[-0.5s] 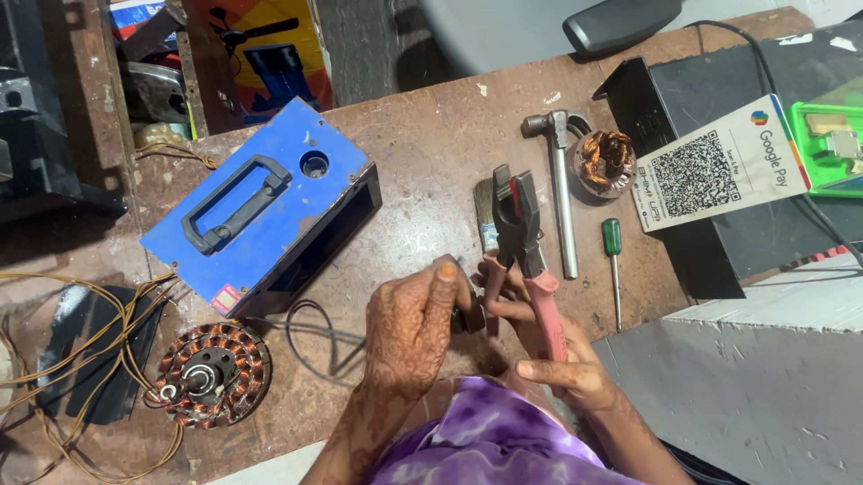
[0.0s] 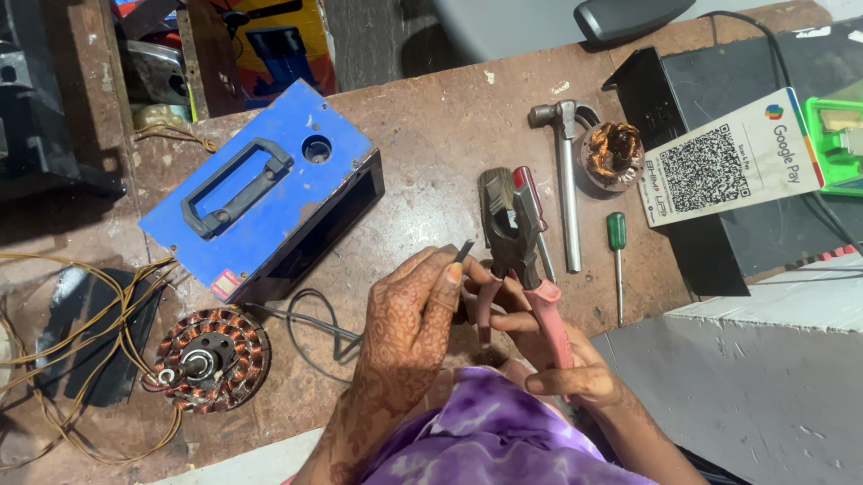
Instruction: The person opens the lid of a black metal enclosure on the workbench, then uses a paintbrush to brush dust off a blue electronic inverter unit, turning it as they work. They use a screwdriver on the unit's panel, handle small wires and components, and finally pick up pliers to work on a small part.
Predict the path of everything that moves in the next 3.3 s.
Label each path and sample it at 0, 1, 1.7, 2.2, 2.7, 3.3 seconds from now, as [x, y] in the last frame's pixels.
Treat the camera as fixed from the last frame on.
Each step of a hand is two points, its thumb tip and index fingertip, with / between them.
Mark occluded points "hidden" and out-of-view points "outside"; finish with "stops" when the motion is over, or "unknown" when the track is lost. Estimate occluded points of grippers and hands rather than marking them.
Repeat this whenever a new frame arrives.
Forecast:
pliers with pink handles: [518, 272] [456, 275] [512, 270] [521, 266] [513, 288] [507, 287]
left hand: [452, 264]/[481, 278] [454, 270]/[473, 272] [420, 250]/[427, 197] [469, 263]/[469, 245] [465, 271]/[445, 270] [453, 295]/[432, 288]
right hand: [547, 396]/[493, 323] [502, 358]/[516, 300] [552, 389]/[507, 325] [541, 390]/[502, 331] [520, 362]/[499, 298] [551, 341]/[517, 308]

